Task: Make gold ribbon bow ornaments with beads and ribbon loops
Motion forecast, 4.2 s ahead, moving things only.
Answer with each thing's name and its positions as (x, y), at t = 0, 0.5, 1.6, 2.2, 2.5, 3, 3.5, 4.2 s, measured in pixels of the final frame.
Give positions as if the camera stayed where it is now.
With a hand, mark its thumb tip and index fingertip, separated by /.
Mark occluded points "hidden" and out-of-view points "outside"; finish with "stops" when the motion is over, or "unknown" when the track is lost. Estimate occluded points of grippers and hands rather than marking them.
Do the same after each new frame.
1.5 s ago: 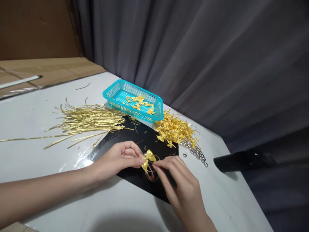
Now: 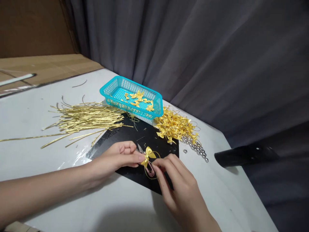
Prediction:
gold ribbon bow: (147, 156) (148, 156) (149, 155) (150, 159) (149, 159) (150, 175) (148, 172) (141, 149)
needle with gold thread: (151, 163) (152, 163) (161, 169) (163, 171) (155, 171) hidden hidden (187, 152)
thin gold ribbon loop: (151, 179) (151, 178) (153, 168) (152, 166) (143, 176) (139, 184) (141, 174) (144, 164)
silver bead: hidden (145, 152) (147, 152) (148, 154) (148, 155) (147, 172) (146, 173) (137, 149)
left hand: (147, 156)/(131, 156) (146, 155)/(136, 154) (147, 156)/(141, 154) (146, 158)/(143, 154) (146, 160)/(142, 156) (144, 166)/(149, 160) (146, 166)/(146, 164) (141, 148)/(140, 145)
right hand: (158, 167)/(152, 171) (160, 167)/(154, 172) (165, 156)/(163, 163) (167, 155)/(166, 162) (157, 160)/(158, 167) (162, 192)/(149, 176) (161, 186)/(150, 174) (231, 145)/(229, 150)

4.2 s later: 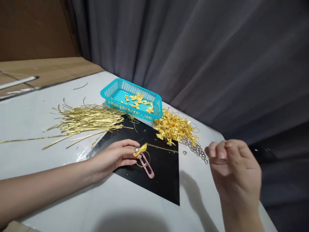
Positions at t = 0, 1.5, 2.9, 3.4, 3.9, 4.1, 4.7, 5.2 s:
gold ribbon bow: (141, 150) (136, 142) (143, 154) (146, 162) (149, 161) (147, 159) (143, 152) (142, 151)
needle with gold thread: (186, 153) (189, 158) (152, 161) hidden hidden hidden (154, 175) (177, 187)
thin gold ribbon loop: (143, 166) (140, 158) (150, 168) (151, 172) (152, 175) (149, 178) (145, 173) (143, 171)
silver bead: (137, 150) (133, 140) (138, 152) (143, 162) (144, 167) (142, 161) hidden hidden
left hand: (141, 150)/(140, 147) (134, 146)/(136, 136) (144, 155)/(146, 153) (145, 165)/(147, 163) (146, 171)/(147, 166) (147, 166)/(146, 161) (145, 157)/(145, 156) (143, 156)/(141, 155)
right hand: (227, 146)/(226, 151) (209, 150)/(208, 151) (152, 163)/(150, 158) (154, 165)/(149, 169) (158, 168)/(152, 171) (155, 168)/(151, 171) (160, 178)/(158, 183) (186, 192)/(191, 202)

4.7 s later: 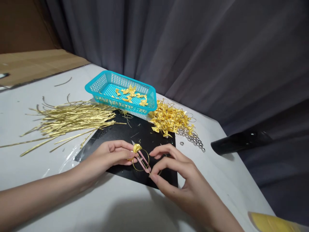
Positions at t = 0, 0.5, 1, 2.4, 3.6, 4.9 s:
gold ribbon bow: (137, 148) (135, 147) (134, 143) (136, 147) (138, 153) (141, 159)
pink thread snips: (142, 160) (142, 160) (142, 160) (165, 160) (157, 170) (158, 174)
needle with gold thread: (149, 171) (174, 182) (174, 176) (150, 180) stops
thin gold ribbon loop: (139, 170) (138, 167) (137, 163) (129, 165) (134, 173) (134, 175)
left hand: (138, 153)/(139, 152) (136, 152)/(134, 151) (136, 148)/(133, 149) (135, 144)/(135, 143) (137, 148)/(138, 148) (138, 156)/(144, 154)
right hand: (155, 174)/(153, 179) (183, 186)/(188, 196) (190, 184)/(191, 188) (167, 157)/(159, 164) (160, 168)/(154, 172) (161, 173)/(156, 176)

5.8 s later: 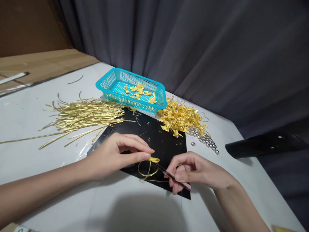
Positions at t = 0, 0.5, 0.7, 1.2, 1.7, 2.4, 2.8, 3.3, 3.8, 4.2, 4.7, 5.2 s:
gold ribbon bow: (153, 160) (153, 159) (149, 150) (146, 138) (151, 147) (147, 143) (140, 131) (135, 127) (146, 146) (150, 149) (166, 140) (153, 152)
pink thread snips: (171, 176) (171, 176) (180, 174) (170, 149) (175, 153) (177, 147) (193, 153) (208, 152) (171, 147) (175, 150) (196, 142) (182, 151)
thin gold ribbon loop: (146, 177) (147, 180) (146, 174) (147, 157) (152, 171) (155, 165) (162, 151) (167, 151) (140, 181) (120, 176) (119, 164) (118, 165)
left hand: (150, 156)/(155, 157) (151, 155)/(154, 156) (149, 147)/(150, 148) (147, 138)/(144, 139) (150, 147)/(146, 148) (148, 144)/(145, 142) (136, 132)/(135, 126) (134, 126)/(129, 124) (147, 141)/(144, 138) (150, 151)/(145, 139) (144, 141)/(144, 137) (144, 140)/(148, 138)
right hand: (174, 177)/(168, 179) (177, 179)/(170, 179) (185, 176)/(175, 175) (169, 153)/(169, 153) (161, 151)/(159, 152) (165, 145)/(168, 153) (179, 157)/(190, 165) (188, 156)/(198, 164) (157, 146)/(155, 146) (155, 149)/(156, 152) (172, 140)/(174, 145) (160, 150)/(163, 159)

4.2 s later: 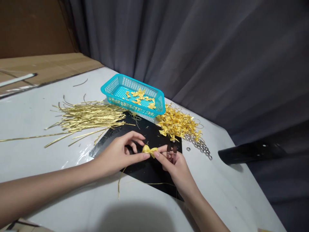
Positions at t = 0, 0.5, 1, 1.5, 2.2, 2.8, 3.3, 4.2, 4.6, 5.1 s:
gold ribbon bow: (150, 151) (164, 144) (153, 154) (149, 151) (148, 150) (149, 151) (148, 152) (148, 154) stops
pink thread snips: (172, 153) (190, 146) (179, 154) (172, 149) (163, 160) (163, 160) (162, 160) (162, 162) stops
thin gold ribbon loop: (121, 175) (121, 165) stops
left hand: (149, 153)/(145, 142) (144, 144)/(144, 141) (145, 143)/(148, 141) (147, 148)/(145, 148) (148, 146)/(145, 141) (149, 148)/(146, 144) (148, 149)/(146, 144) stops
right hand: (154, 151)/(155, 155) (169, 144)/(171, 149) (159, 153)/(161, 162) (174, 148)/(165, 154) (166, 160)/(162, 169) (167, 161)/(162, 169) (165, 161)/(159, 167) (165, 162)/(158, 169) stops

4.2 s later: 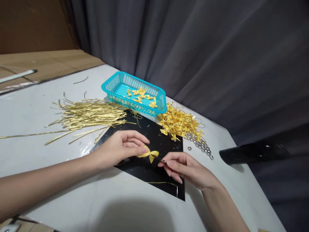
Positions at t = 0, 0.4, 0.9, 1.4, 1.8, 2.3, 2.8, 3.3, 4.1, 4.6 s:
gold ribbon bow: (150, 153) (150, 155) (149, 154) (149, 154) (149, 153) (153, 165) (154, 170) (154, 169) (155, 170) (155, 167)
pink thread snips: (163, 162) (163, 163) (163, 163) (163, 162) (174, 144) (166, 156) (173, 147) (175, 156) (178, 160) (176, 158)
left hand: (150, 150)/(148, 144) (150, 151)/(148, 145) (149, 150)/(147, 146) (149, 151)/(146, 146) (149, 150)/(146, 146) (144, 162)/(144, 167) (148, 165)/(145, 167) (148, 164)/(146, 165) (152, 165)/(143, 163) (147, 162)/(152, 163)
right hand: (166, 162)/(160, 168) (166, 163)/(159, 169) (166, 162)/(160, 169) (166, 161)/(159, 169) (166, 146)/(158, 145) (153, 160)/(152, 165) (164, 150)/(161, 155) (158, 155)/(153, 162) (157, 163)/(159, 170) (156, 157)/(158, 167)

